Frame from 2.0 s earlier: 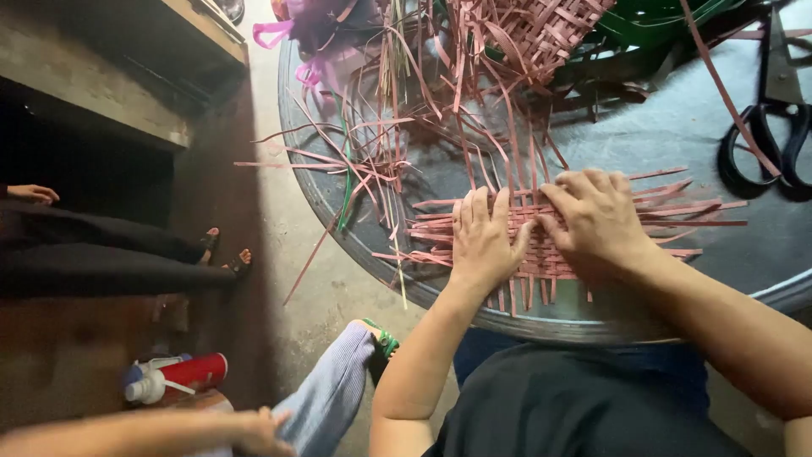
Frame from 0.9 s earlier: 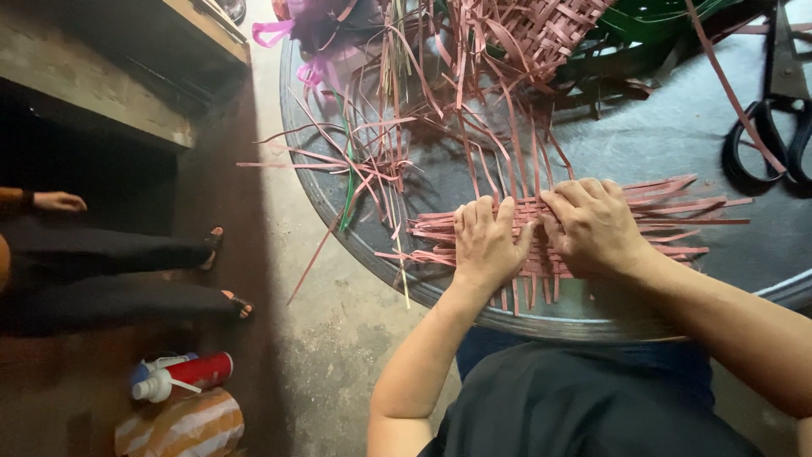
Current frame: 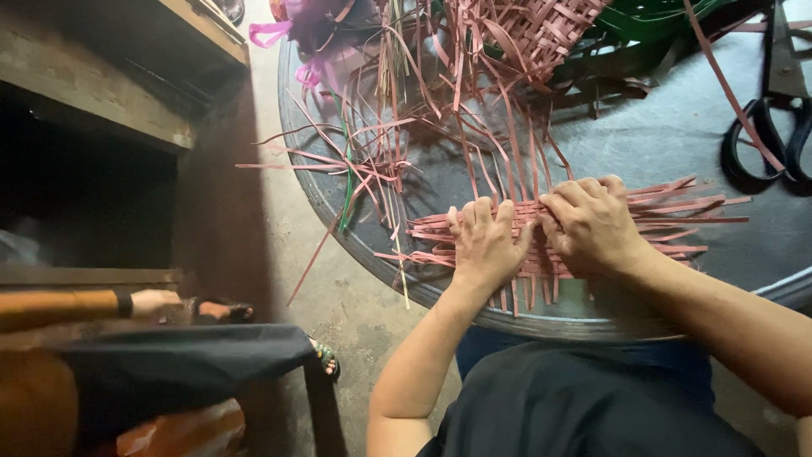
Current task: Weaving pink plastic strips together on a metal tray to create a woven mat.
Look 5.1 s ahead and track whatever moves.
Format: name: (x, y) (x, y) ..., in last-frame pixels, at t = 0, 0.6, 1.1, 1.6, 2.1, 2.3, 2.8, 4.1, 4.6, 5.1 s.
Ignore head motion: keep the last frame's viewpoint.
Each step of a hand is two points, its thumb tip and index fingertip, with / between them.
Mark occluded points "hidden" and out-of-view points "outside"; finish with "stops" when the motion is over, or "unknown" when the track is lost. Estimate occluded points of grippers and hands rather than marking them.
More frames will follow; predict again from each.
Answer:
pink woven mat: (537, 239) (544, 240) (545, 239) (546, 240) (544, 239) (544, 239) (542, 242) (557, 234) stops
left hand: (531, 227)/(507, 215) (530, 227)/(508, 202) (530, 230)/(542, 209) (562, 252)/(554, 204) (560, 253)/(551, 207) (559, 254)/(549, 211) (561, 249)/(553, 205) (577, 212)/(584, 182) (579, 212)/(579, 184) (581, 211)/(575, 187)
right hand: (540, 215)/(543, 203) (572, 208)/(578, 170) (596, 295)/(572, 197) (590, 294)/(561, 197) (576, 292)/(548, 198) (569, 293)/(546, 199) (578, 291)/(553, 200) (584, 268)/(599, 234) (577, 266)/(591, 236) (574, 264)/(589, 238)

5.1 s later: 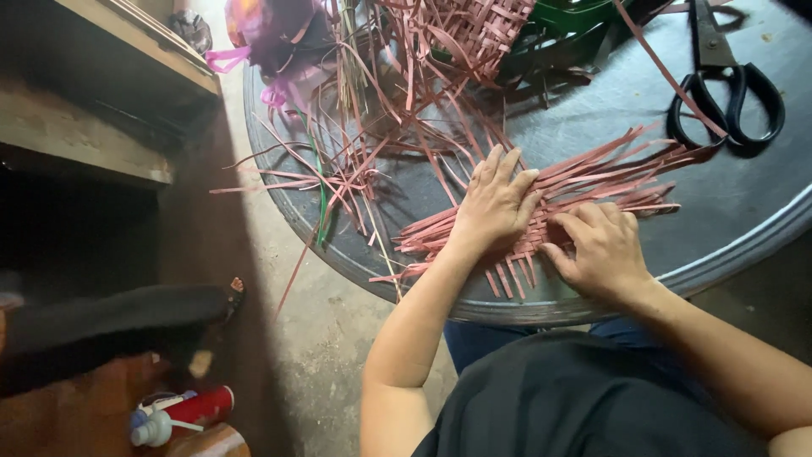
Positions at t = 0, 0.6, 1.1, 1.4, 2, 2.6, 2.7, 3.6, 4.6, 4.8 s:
left hand: (543, 196)/(535, 174) (543, 201)/(535, 178) (543, 200)/(535, 174) (539, 195)/(536, 177) (534, 192)/(532, 174) (548, 206)/(531, 175) (543, 205)/(531, 176) (535, 201)/(531, 175) (522, 183)/(528, 166) (478, 201)/(482, 180)
right hand: (543, 248)/(555, 221) (551, 261)/(556, 222) (577, 261)/(558, 224) (567, 269)/(549, 232) (559, 263)/(554, 256) (560, 266)/(556, 261) (563, 272)/(557, 262) (577, 248)/(560, 222) (539, 258)/(539, 198) (541, 258)/(540, 199)

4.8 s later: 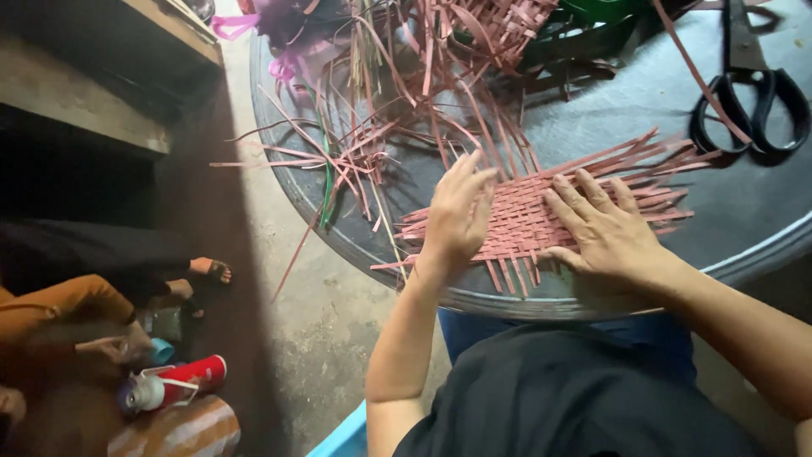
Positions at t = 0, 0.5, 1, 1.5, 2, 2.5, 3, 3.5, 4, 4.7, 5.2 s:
left hand: (489, 193)/(495, 172) (510, 251)/(495, 205) (535, 233)/(524, 183) (533, 213)/(524, 168) (499, 182)/(501, 140) (479, 167)/(462, 193) (481, 177)/(464, 176) (480, 177)/(475, 185) (485, 168)/(481, 179) (488, 173)/(470, 165) (559, 226)/(547, 176)
right hand: (547, 254)/(551, 195) (544, 260)/(543, 191) (552, 264)/(545, 195) (549, 266)/(541, 194) (550, 267)/(542, 194) (551, 269)/(544, 195) (553, 272)/(544, 198) (553, 270)/(544, 196) (551, 268)/(542, 195) (550, 268)/(542, 195) (556, 271)/(548, 191)

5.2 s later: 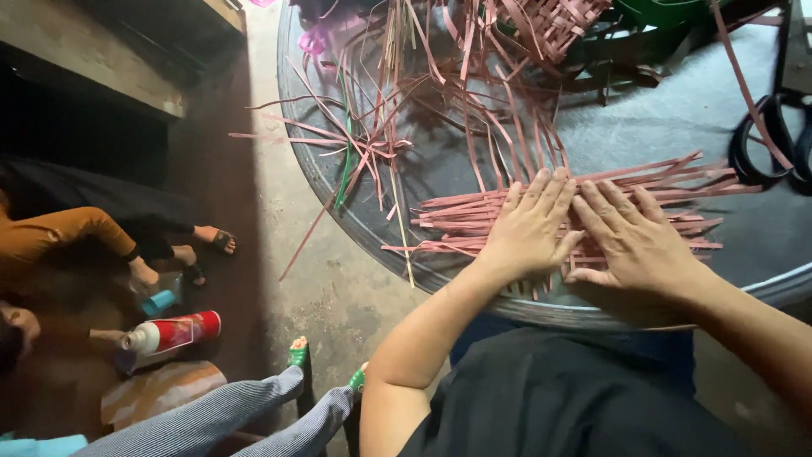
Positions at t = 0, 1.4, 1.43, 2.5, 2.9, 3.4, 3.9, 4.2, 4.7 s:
pink woven mat: (533, 222) (547, 220) (547, 220) (552, 227) (552, 226) (545, 224) (535, 235) stops
left hand: (579, 233)/(573, 181) (584, 241)/(583, 184) (584, 241)/(583, 185) (570, 223)/(577, 185) (568, 225)/(576, 185) (557, 219)/(567, 183) (578, 233)/(575, 189) (574, 224)/(573, 193) (582, 237)/(582, 192)
right hand: (572, 279)/(574, 197) (587, 248)/(577, 210) (588, 250)/(577, 211) (591, 235)/(584, 217) (582, 243)/(582, 214) (569, 260)/(576, 185) (558, 199)/(555, 179) (397, 201)/(399, 205) (365, 173)/(373, 180)

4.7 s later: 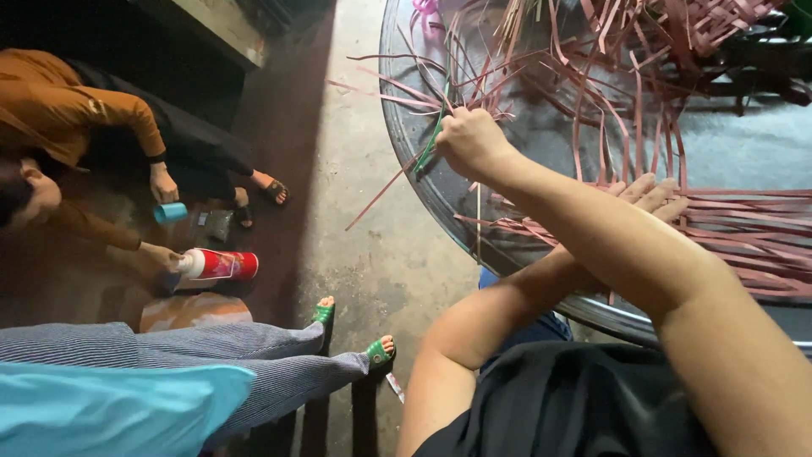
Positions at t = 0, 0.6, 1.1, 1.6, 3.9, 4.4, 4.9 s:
tangle of pink and green strips: (457, 113) (489, 50) (543, 90) (526, 94) stops
left hand: (670, 249)/(683, 202) (669, 246)/(665, 214) (671, 243)/(680, 203) (616, 229)/(617, 201) (602, 150)/(621, 135) (599, 160)/(634, 153) (613, 159)/(644, 151)
right hand: (452, 139)/(457, 149) (506, 49)/(478, 32) (563, 104)/(559, 105) (575, 122)/(570, 123) outside (790, 361)/(808, 351) (761, 295)/(785, 273)

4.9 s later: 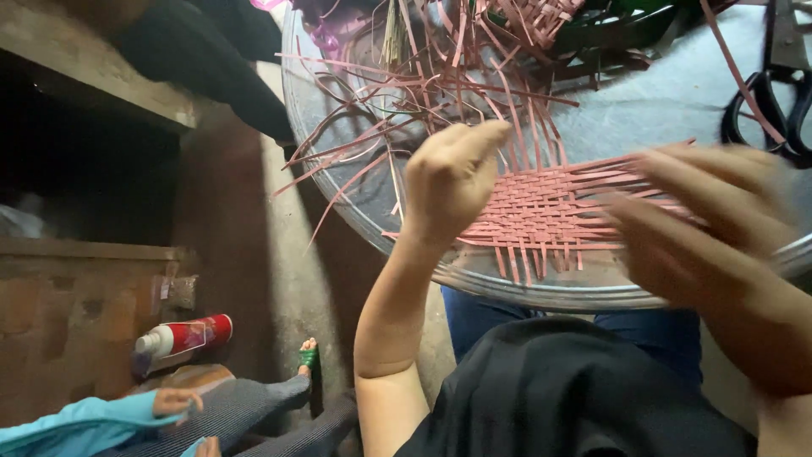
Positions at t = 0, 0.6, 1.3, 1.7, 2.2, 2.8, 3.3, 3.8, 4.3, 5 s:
long pink plastic strip: (668, 111) (635, 140) (651, 147) (662, 152) (718, 131) (722, 138) (719, 138) (724, 124) (711, 141) (699, 127)
left hand: (484, 142)/(505, 129) (495, 173)/(488, 145) (514, 160)/(516, 156) (442, 147)/(452, 148) (556, 214)/(556, 184) (561, 218)/(557, 184) (547, 224)/(557, 185) (545, 222)/(556, 184) (553, 217)/(558, 187) (556, 219)/(555, 184)
right hand: (624, 233)/(630, 209) (572, 141)/(570, 144) (553, 159)/(546, 161) (557, 164)/(556, 164) (594, 138)/(592, 134) (616, 135)/(592, 143) (606, 142)/(577, 148) (599, 131)/(593, 133) (574, 140)/(575, 135) (564, 143)/(557, 138)

